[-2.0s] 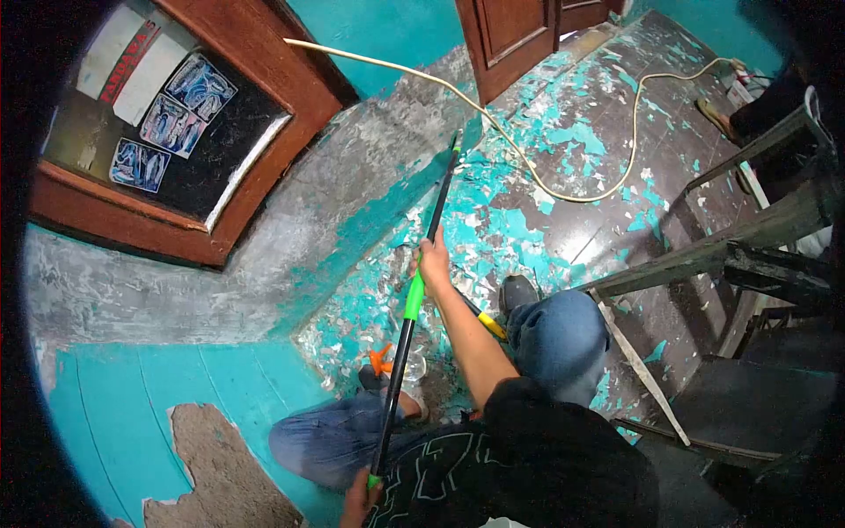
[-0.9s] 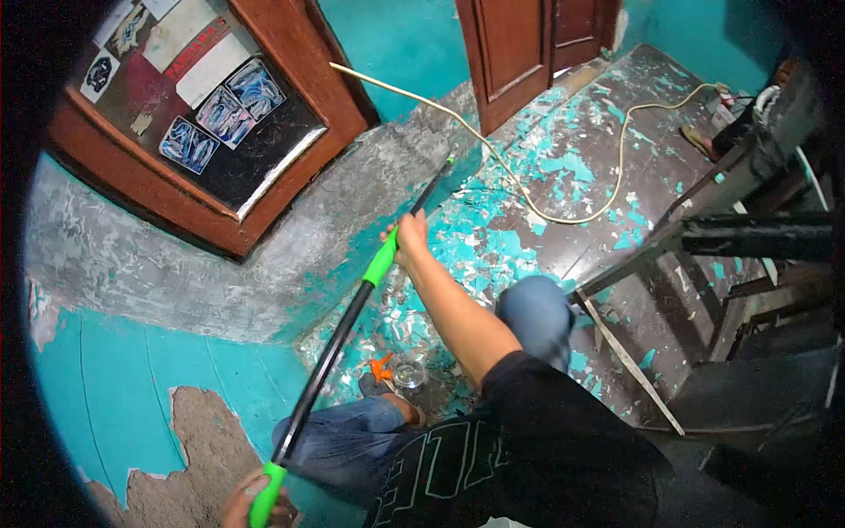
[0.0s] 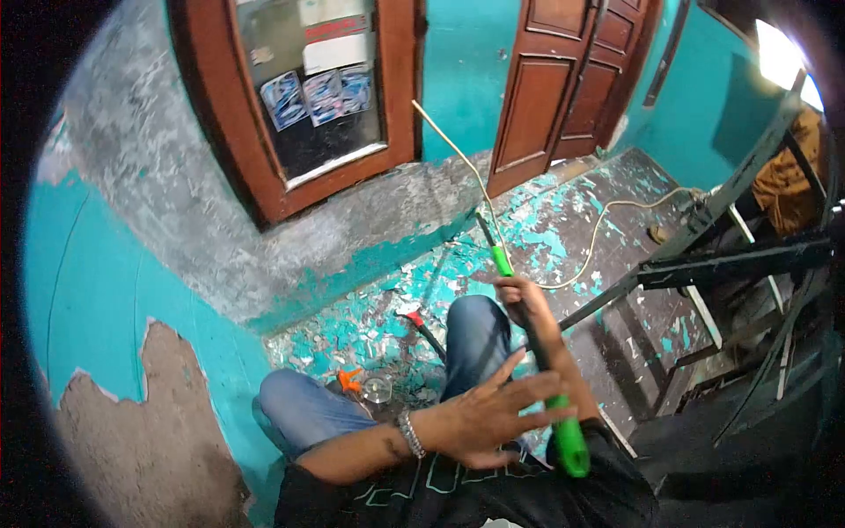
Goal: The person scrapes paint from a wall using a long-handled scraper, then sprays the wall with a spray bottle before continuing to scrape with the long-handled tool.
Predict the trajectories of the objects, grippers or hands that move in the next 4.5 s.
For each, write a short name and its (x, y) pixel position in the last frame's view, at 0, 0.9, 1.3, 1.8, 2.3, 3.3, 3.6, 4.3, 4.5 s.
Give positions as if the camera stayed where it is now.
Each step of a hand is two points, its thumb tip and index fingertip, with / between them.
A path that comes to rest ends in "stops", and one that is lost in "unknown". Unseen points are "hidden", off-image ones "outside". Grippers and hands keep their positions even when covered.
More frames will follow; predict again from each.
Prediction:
long black and green scraper: (512, 284) (517, 327) (508, 328) (488, 295) (492, 265) (487, 250) (481, 255) (495, 245) (481, 247)
left hand: (516, 447)/(556, 403) (507, 284)/(503, 291) (499, 285)/(502, 293) (485, 257)/(489, 267) (497, 239)/(496, 249) (490, 234)/(494, 243) (484, 236)/(488, 246) (497, 225)/(496, 232) (490, 230)/(490, 238)
right hand: (502, 277)/(500, 278) (553, 430)/(559, 397) (559, 475)/(567, 442) (573, 482)/(577, 441) (625, 417)/(621, 374) (609, 373)/(590, 325) (604, 357)/(594, 314) (646, 358)/(639, 322) (617, 347)/(610, 315)

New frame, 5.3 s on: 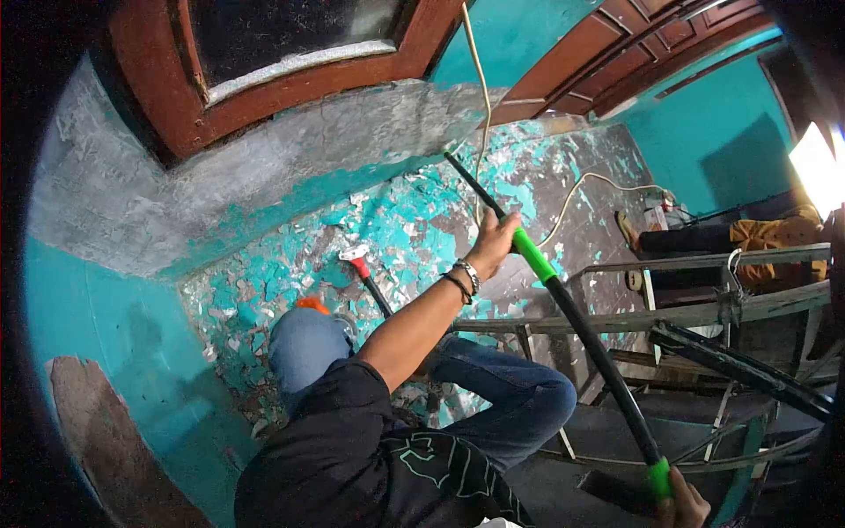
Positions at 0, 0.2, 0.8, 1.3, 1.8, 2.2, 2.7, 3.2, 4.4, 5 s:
long black and green scraper: (547, 273) (549, 272) (553, 277) (549, 286) (540, 272) (532, 259) (538, 258) (543, 265) (543, 246) (542, 252)
right hand: (667, 489)/(673, 463) (674, 478)/(680, 454) (670, 480)/(676, 455) (666, 474)/(670, 456) (666, 477)/(671, 456) (667, 455)/(670, 438) (656, 456)/(662, 438) (660, 437)/(663, 427) (673, 417)/(678, 400) (667, 422)/(671, 406)

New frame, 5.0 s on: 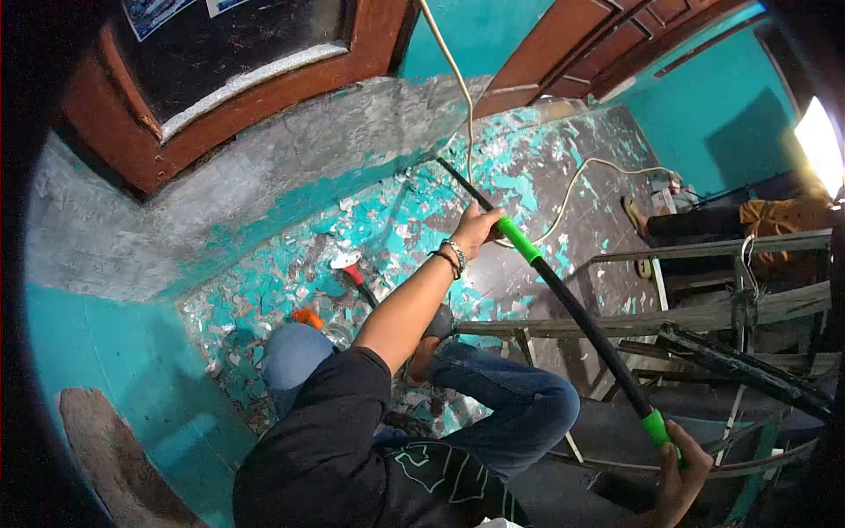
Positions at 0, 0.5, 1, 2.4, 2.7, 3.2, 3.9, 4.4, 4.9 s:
long black and green scraper: (532, 255) (527, 322) (521, 320) (519, 306) (503, 270) (532, 302) (514, 290) (512, 281) (508, 270)
left hand: (502, 207)/(498, 208) (483, 236)/(477, 235) (474, 221)/(467, 218) (473, 209)/(478, 216) (461, 206)/(463, 216) (483, 207)/(484, 214) (470, 207)/(473, 215) stops
right hand: (670, 444)/(676, 425) (665, 526)/(672, 503) outside outside/(676, 510) unknown

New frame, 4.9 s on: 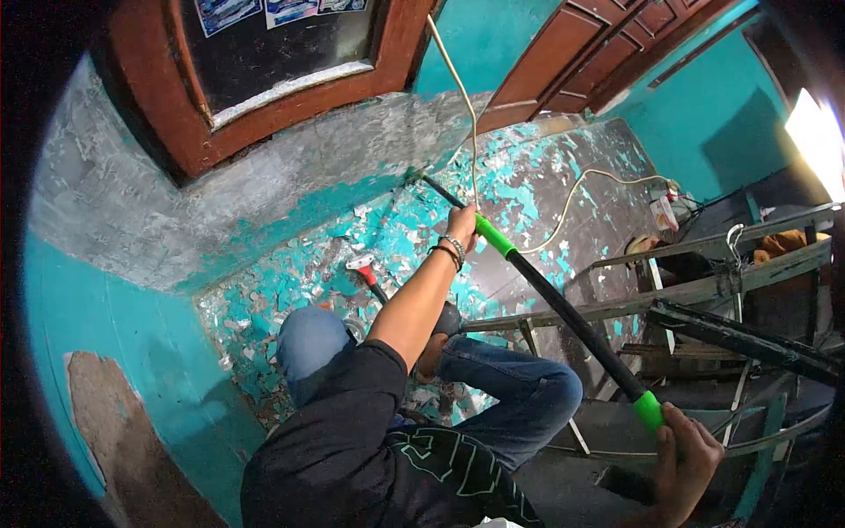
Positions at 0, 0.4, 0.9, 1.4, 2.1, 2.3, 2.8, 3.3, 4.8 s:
long black and green scraper: (508, 251) (535, 243) (536, 245) (543, 245) (536, 243) (549, 249) (538, 265) (476, 304) (315, 373)
left hand: (473, 203)/(475, 211) (494, 191)/(496, 199) (494, 194)/(494, 201) (501, 192)/(499, 199) (499, 196)/(496, 202) (505, 192)/(503, 200) (515, 230)/(509, 234) (465, 267)/(462, 275) (281, 527)/(278, 517)
right hand: (672, 430)/(674, 410) (705, 429)/(709, 411) (696, 422)/(699, 400) (696, 428)/(702, 411) (689, 417)/(691, 398) (695, 432)/(698, 412) (646, 436)/(651, 420) (490, 498)/(506, 459) (334, 285)/(344, 270)

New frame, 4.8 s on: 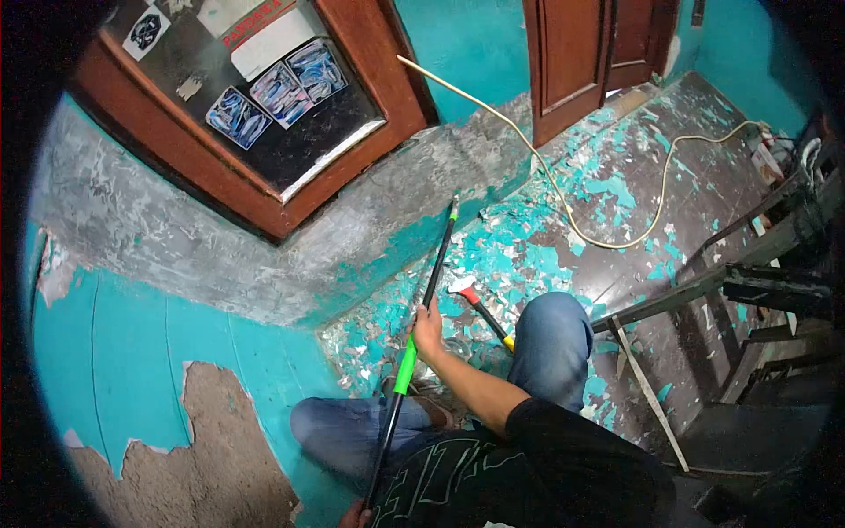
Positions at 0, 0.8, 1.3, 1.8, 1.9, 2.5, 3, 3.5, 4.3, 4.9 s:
left hand: (347, 513)/(351, 506) (358, 504)/(357, 496) (364, 501)/(361, 494) (371, 493)/(368, 493) (367, 498)/(365, 498) (356, 503)/(361, 500) (361, 494)/(353, 488) (355, 508)/(356, 501) (355, 499)/(363, 501) (360, 501)/(363, 502)

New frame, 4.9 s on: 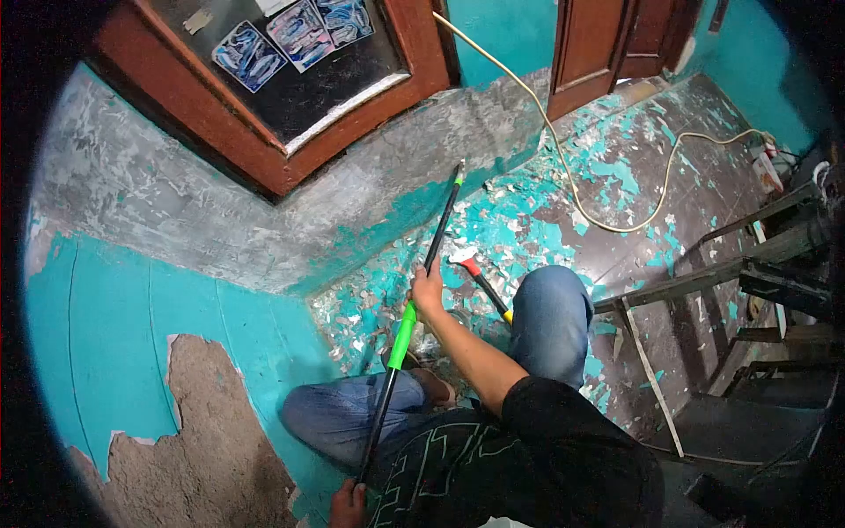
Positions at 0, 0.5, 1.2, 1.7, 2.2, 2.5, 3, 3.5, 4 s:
long black and green scraper: (396, 360) (404, 358) (398, 357) (401, 354) (394, 347) (388, 335) (385, 336) (388, 326) (393, 312)
left hand: (358, 483)/(360, 484) (364, 494)/(358, 485) (356, 488)/(351, 478) (360, 485)/(355, 474) (349, 472)/(344, 478) (338, 464)/(332, 462) (313, 489)/(306, 475) unknown

